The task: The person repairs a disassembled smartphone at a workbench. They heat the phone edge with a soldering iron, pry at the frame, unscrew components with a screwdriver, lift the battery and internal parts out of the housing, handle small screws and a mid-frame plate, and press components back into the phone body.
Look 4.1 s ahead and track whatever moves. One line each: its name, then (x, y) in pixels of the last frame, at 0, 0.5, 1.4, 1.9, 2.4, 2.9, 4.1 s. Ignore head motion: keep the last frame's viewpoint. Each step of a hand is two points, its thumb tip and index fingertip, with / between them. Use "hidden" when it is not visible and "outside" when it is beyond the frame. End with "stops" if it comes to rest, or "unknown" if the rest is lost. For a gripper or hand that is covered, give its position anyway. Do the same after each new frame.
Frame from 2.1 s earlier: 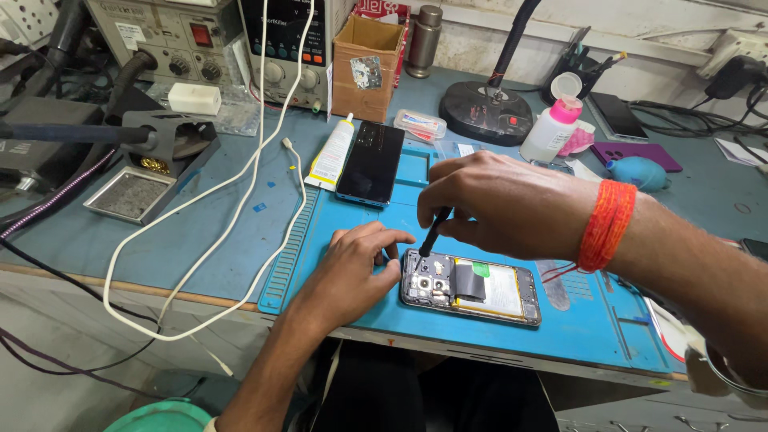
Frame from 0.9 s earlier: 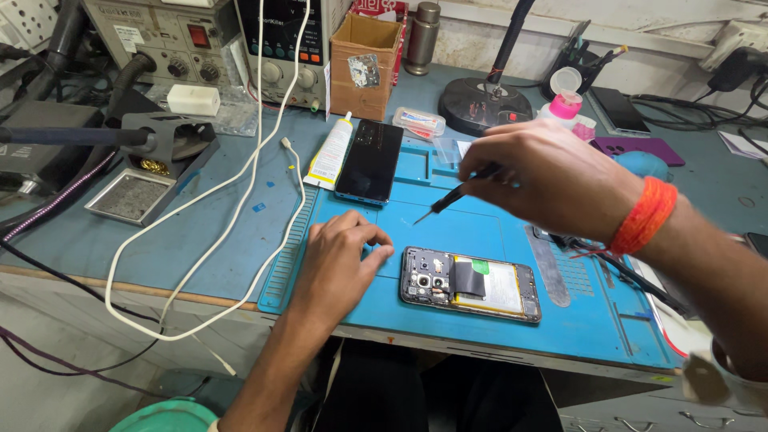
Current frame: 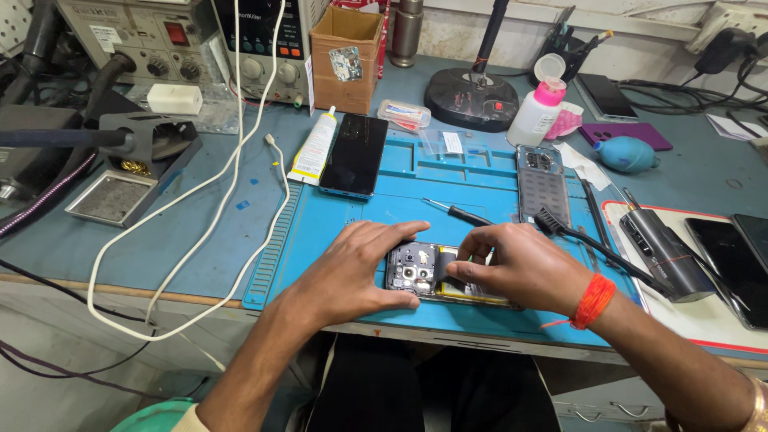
left hand: (413, 311)/(425, 225) (416, 310)/(430, 224) (419, 304)/(432, 220) (420, 304)/(433, 219) (418, 302)/(439, 216) (419, 300)/(434, 213) (416, 302)/(432, 216)
right hand: (448, 269)/(469, 268) (479, 226)/(454, 256) (501, 214)/(448, 259) (492, 214)/(436, 260) (501, 216)/(452, 261) (498, 223)/(441, 261) (493, 238)/(486, 203)

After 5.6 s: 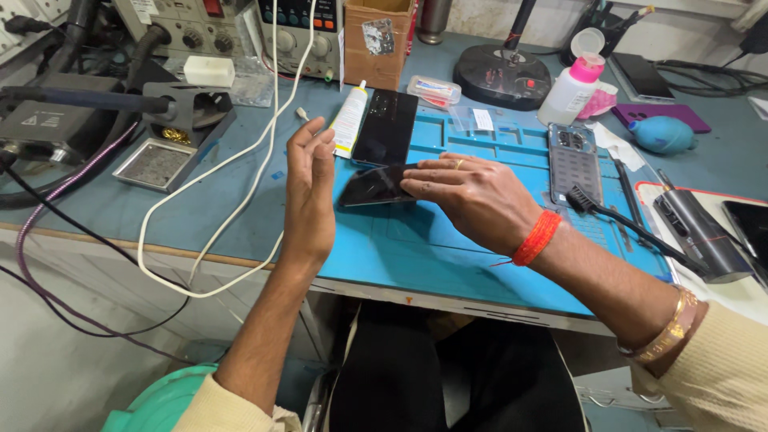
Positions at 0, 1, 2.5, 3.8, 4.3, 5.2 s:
opened smartphone with exposed battery: (398, 185) (434, 173) (430, 226) (434, 246) (435, 243) (435, 233)
dark motherboard cover plate with flap: hidden (405, 141) (431, 174) (443, 195) (440, 195) (431, 178)
left hand: (316, 147)/(321, 120) (339, 150)/(358, 123) (388, 151)/(459, 166) (425, 169)/(460, 198) (428, 165)/(460, 184) (454, 174)/(431, 136)
right hand: (434, 192)/(406, 182) (471, 191)/(449, 170) (537, 217)/(541, 185) (455, 228)/(424, 172) (449, 224)/(429, 181) (444, 164)/(428, 161)

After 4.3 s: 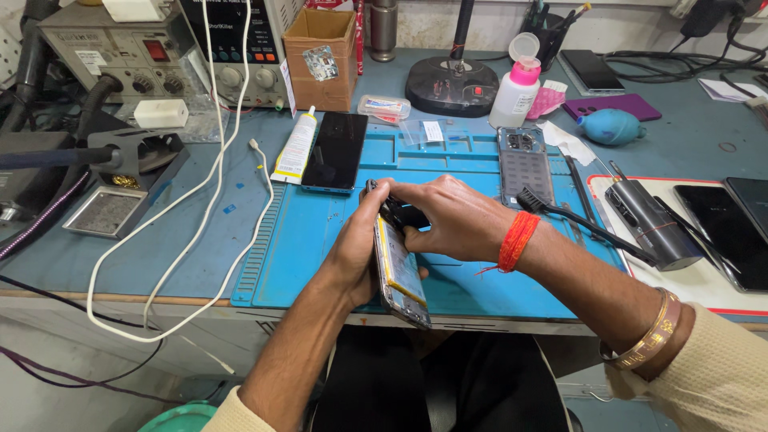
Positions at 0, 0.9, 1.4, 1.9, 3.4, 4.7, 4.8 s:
opened smartphone with exposed battery: (400, 257) (399, 247) (402, 249) (403, 246) (376, 240) (375, 256) (378, 258)
dark motherboard cover plate with flap: (398, 209) (389, 193) (394, 190) (396, 189) (387, 194) (397, 207) (398, 209)
left hand: (383, 181)/(419, 196) (407, 188)/(387, 152) (416, 192)/(393, 150) (421, 192)/(400, 148) (357, 169)/(382, 152) (355, 177)/(411, 172) (358, 181)/(410, 178)
right hand: (410, 237)/(387, 197) (398, 179)/(387, 176) (409, 168)/(394, 178) (399, 164)/(399, 180) (408, 148)/(406, 153) (445, 237)/(431, 176) (435, 248)/(421, 181)

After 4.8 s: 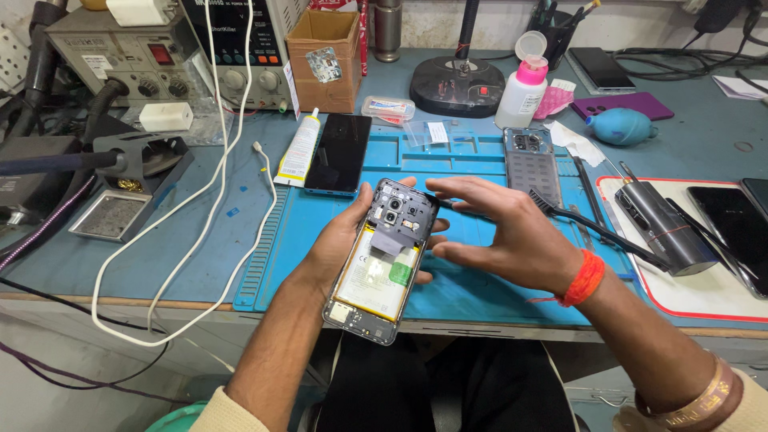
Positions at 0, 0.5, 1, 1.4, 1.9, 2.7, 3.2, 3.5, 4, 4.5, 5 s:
opened smartphone with exposed battery: (382, 260) (402, 273) (402, 268) (406, 266) (405, 264) (394, 255) (393, 252) (399, 256) (412, 269) (416, 262) (409, 220)
dark motherboard cover plate with flap: (402, 211) (413, 220) (416, 221) (416, 220) (414, 221) (407, 203) (407, 199) (412, 203) (420, 208) (421, 207) (401, 155)
left hand: (361, 183)/(415, 180) (384, 191)/(439, 214) (397, 193)/(417, 202) (400, 193)/(418, 201) (393, 191)/(417, 201) (375, 188)/(404, 174) (371, 191)/(401, 158) (378, 192)/(422, 176) (386, 195)/(436, 201) (385, 194)/(443, 212) (374, 158)/(397, 128)
right hand: (440, 251)/(425, 183) (430, 257)/(398, 196) (429, 253)/(405, 202) (429, 247)/(407, 207) (429, 247)/(401, 200) (432, 229)/(413, 177) (442, 240)/(433, 148) (439, 248)/(432, 165) (450, 221)/(435, 197) (450, 212)/(439, 195) (449, 174)/(431, 129)

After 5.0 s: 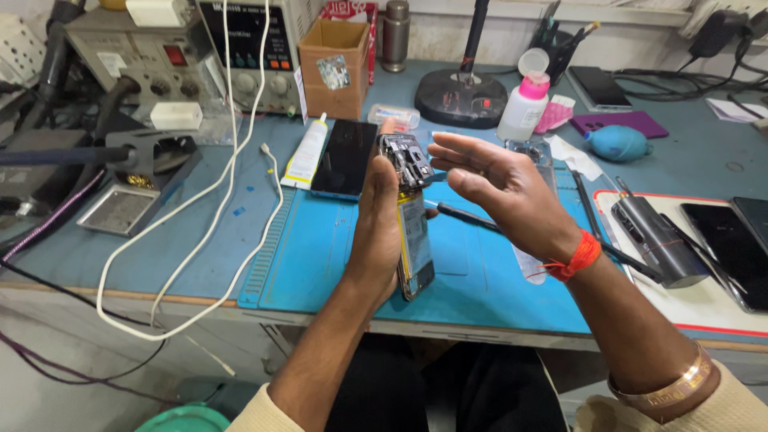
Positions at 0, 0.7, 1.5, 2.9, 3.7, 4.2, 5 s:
opened smartphone with exposed battery: (412, 226) (406, 222) (404, 219) (380, 219) stops
dark motherboard cover plate with flap: (407, 161) (395, 176) (401, 176) (445, 260) stops
left hand: (380, 163)/(403, 135) (363, 176)/(399, 142) (356, 171)/(393, 131) (311, 175)/(362, 133) (314, 173)/(366, 132) (311, 174)/(360, 131) (312, 177)/(358, 133)
right hand: (452, 181)/(436, 138) (391, 209)/(398, 154) (402, 202)/(414, 155) (422, 211)/(408, 192) (406, 197)/(404, 185) (415, 225)/(424, 213) (403, 236)/(413, 223)

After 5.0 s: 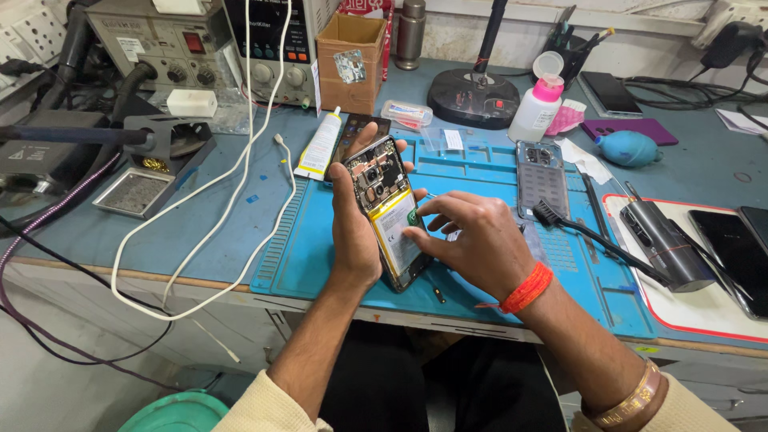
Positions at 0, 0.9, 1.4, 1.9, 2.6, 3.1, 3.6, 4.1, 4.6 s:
opened smartphone with exposed battery: (389, 212) (319, 195) (334, 217) (327, 222) (344, 237) (434, 253) (456, 258) (470, 270) (470, 270)
dark motherboard cover plate with flap: (462, 252) (462, 252) (462, 252) (464, 250) (466, 249) (514, 219) (477, 208) (471, 224) (493, 218)
small metal bracket: (439, 294) (439, 294) (436, 283) (407, 246) (369, 199) stops
left hand: (327, 169)/(372, 127) (223, 180)/(257, 130) (240, 199)/(275, 150) (225, 208)/(263, 155) (256, 234)/(276, 186) (359, 244)/(361, 210) (388, 239)/(372, 210) (385, 207)/(388, 185) (363, 201)/(358, 201)
right hand: (413, 232)/(422, 219) (450, 310)/(436, 275) (443, 288)/(431, 275) (405, 227)/(402, 219) (452, 276)/(466, 217) (548, 214)/(501, 197) (496, 225)/(481, 184) (483, 252)/(474, 202) (495, 246)/(490, 200)

